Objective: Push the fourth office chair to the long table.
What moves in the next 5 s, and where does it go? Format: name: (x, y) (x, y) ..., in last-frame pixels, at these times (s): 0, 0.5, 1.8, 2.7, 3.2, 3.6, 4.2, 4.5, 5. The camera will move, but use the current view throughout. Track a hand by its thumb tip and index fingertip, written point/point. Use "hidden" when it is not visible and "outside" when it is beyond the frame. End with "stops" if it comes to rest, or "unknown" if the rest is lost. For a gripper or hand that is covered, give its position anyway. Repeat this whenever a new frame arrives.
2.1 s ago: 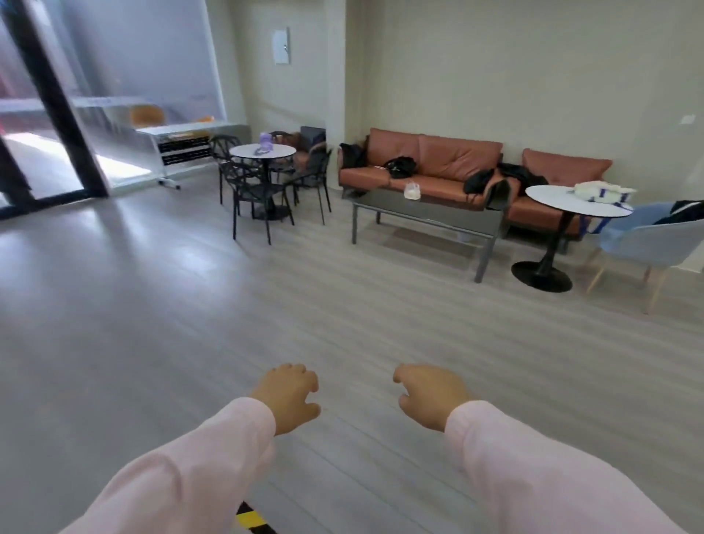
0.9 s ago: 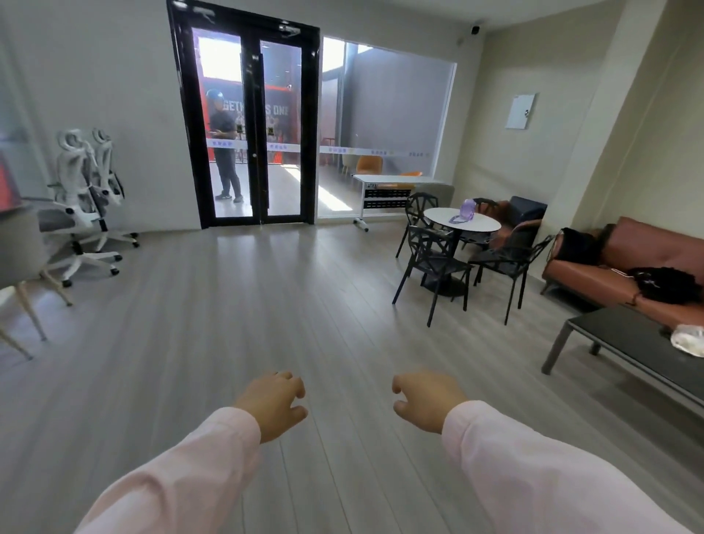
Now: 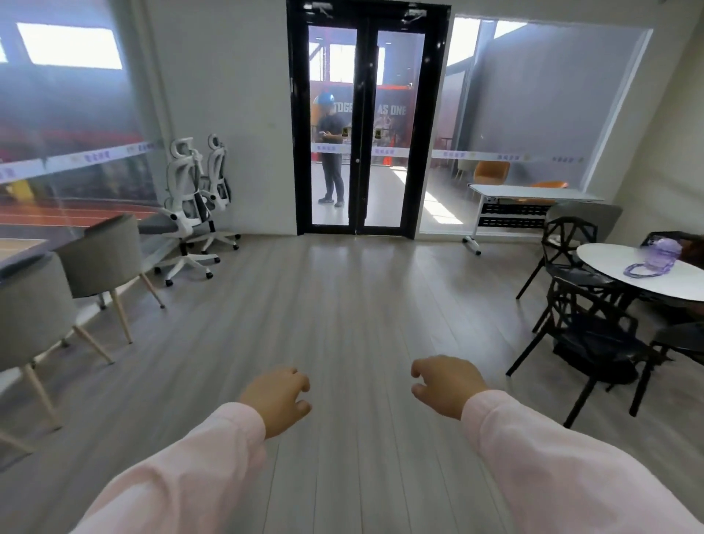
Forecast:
left hand: (313, 396)/(310, 379) (314, 290)/(311, 286) (298, 197)/(295, 198) (278, 167)/(276, 168) (264, 158)/(262, 159) (244, 151)/(242, 152) (216, 150)/(213, 150) (203, 151)/(198, 149) (191, 153)/(185, 153)
right hand: (411, 379)/(411, 369) (366, 283)/(367, 281) (322, 194)/(321, 195) (296, 166)/(295, 167) (278, 158)/(277, 159) (258, 152)/(258, 154) (230, 148)/(229, 150) (216, 148)/(214, 149) (201, 152)/(193, 146)

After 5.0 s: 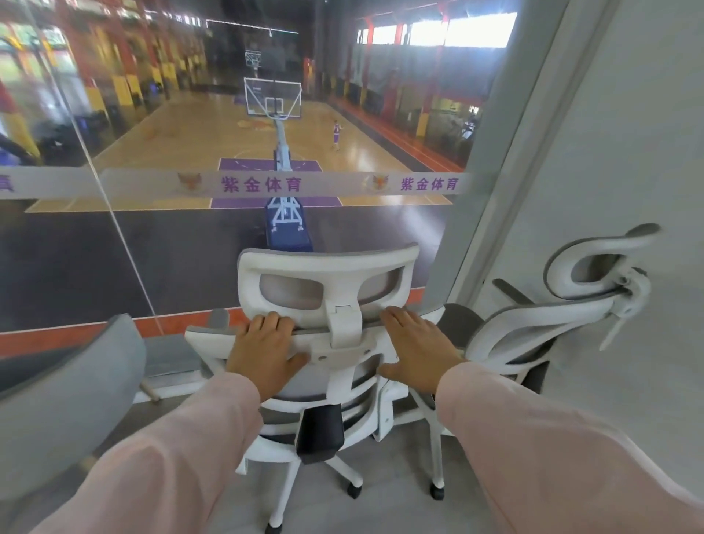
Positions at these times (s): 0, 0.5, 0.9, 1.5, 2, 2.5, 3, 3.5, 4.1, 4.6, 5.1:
white mesh office chair: (321, 383) (303, 406) (297, 456) outside outside outside hidden hidden hidden hidden hidden
left hand: (310, 346)/(296, 324) (300, 393)/(283, 381) outside/(270, 521) outside unknown
right hand: (375, 362)/(377, 308) (358, 407)/(359, 327) (385, 499)/(372, 389) outside unknown

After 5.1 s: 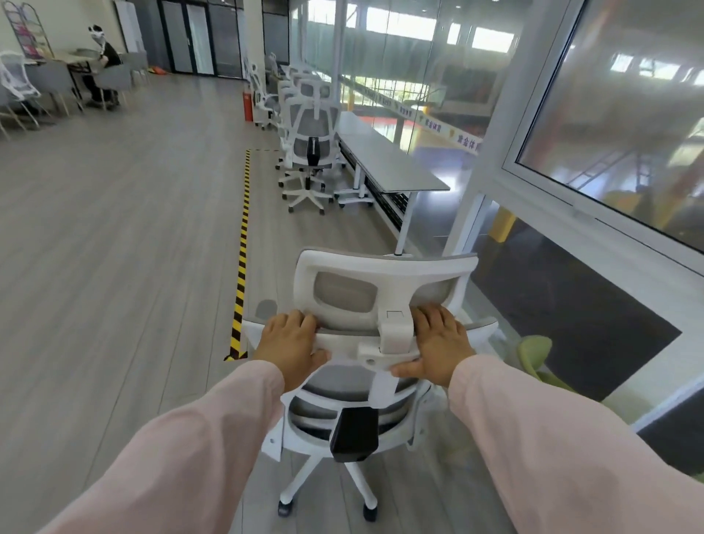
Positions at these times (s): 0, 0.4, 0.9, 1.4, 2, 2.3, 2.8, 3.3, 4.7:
white mesh office chair: (359, 385) (350, 279) (328, 214) (309, 173) (319, 146) (322, 137) (319, 128) (320, 123) (323, 113)
left hand: (331, 347)/(322, 324) (331, 253)/(324, 242) (316, 195)/(308, 191) (295, 160)/(289, 157) (307, 136)/(302, 133) (312, 127)/(308, 126) (313, 117)/(310, 116) (314, 113)/(311, 112) (302, 106)/(300, 103)
right hand: (390, 366)/(407, 302) (371, 266)/(383, 226) (344, 204)/(353, 177) (317, 166)/(325, 149) (325, 140)/(330, 127) (328, 131)/(334, 118) (328, 124)/(333, 112) (327, 120)/(332, 107) (313, 110)/(310, 102)

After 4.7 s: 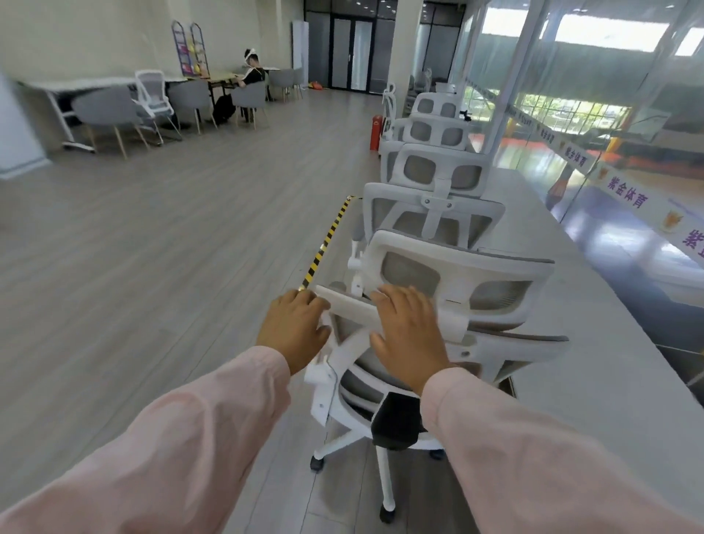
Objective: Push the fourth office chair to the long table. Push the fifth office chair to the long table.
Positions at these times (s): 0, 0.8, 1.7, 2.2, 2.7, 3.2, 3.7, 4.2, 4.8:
right hand: (374, 340)/(373, 302) outside unknown

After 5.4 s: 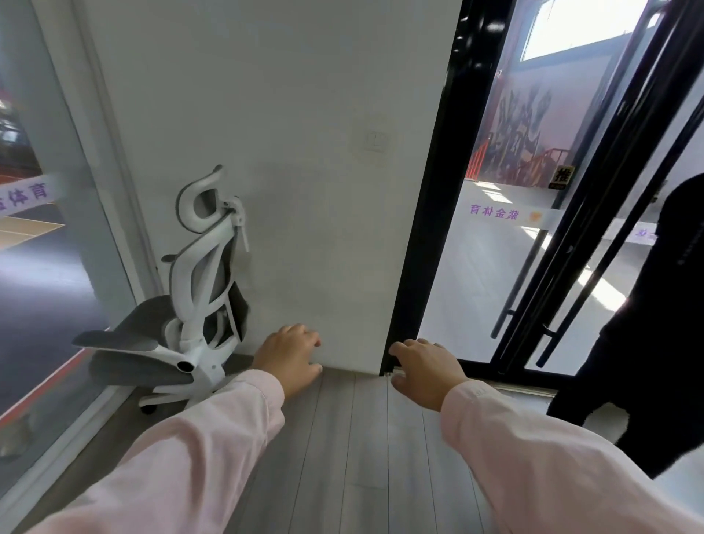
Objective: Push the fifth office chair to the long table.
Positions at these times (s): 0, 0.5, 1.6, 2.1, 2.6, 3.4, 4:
white mesh office chair: (189, 319) (189, 319) (204, 306) (194, 313) (209, 322) (240, 391) (238, 498)
left hand: (320, 357)/(322, 335) (295, 262)/(291, 250) (219, 211)/(210, 203) (233, 222)/(217, 217) (256, 226)/(243, 225) (339, 266)/(328, 272) (370, 329)/(350, 335)
right hand: (392, 371)/(392, 351) (344, 257)/(339, 248) (240, 203)/(228, 184) (252, 211)/(227, 197) (274, 220)/(245, 203) (338, 252)/(307, 236) (357, 300)/(323, 298)

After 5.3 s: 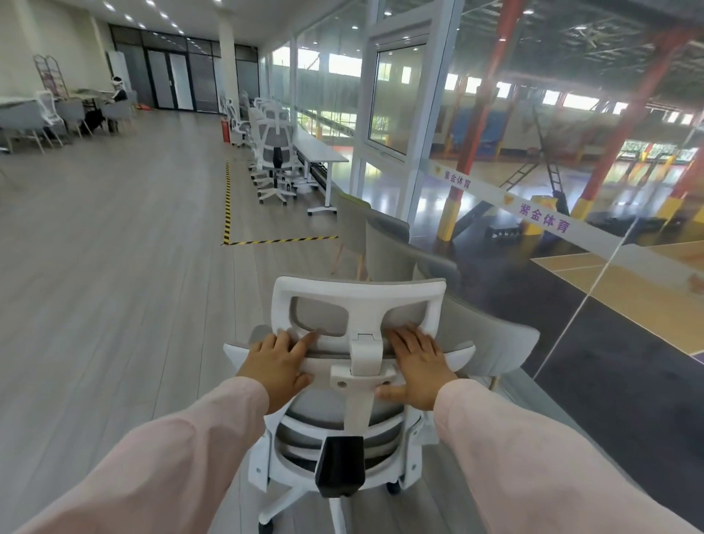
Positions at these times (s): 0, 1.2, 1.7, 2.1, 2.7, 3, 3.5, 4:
white mesh office chair: (343, 412) (305, 226) (286, 196) (283, 180) (273, 163) (266, 155) (267, 147) (272, 141)
left hand: (314, 367)/(315, 323) (293, 208)/(291, 193) (277, 183)/(277, 171) (273, 170)/(272, 160) (264, 154)/(262, 146) (258, 147)/(257, 140) (258, 140)/(257, 133) (265, 135)/(264, 128)
right hand: (373, 386)/(384, 324) (320, 215)/(324, 194) (299, 189)/(305, 172) (291, 173)/(296, 160) (279, 157)/(282, 147) (271, 150)/(275, 141) (271, 142)/(274, 135) (276, 137)/(278, 130)

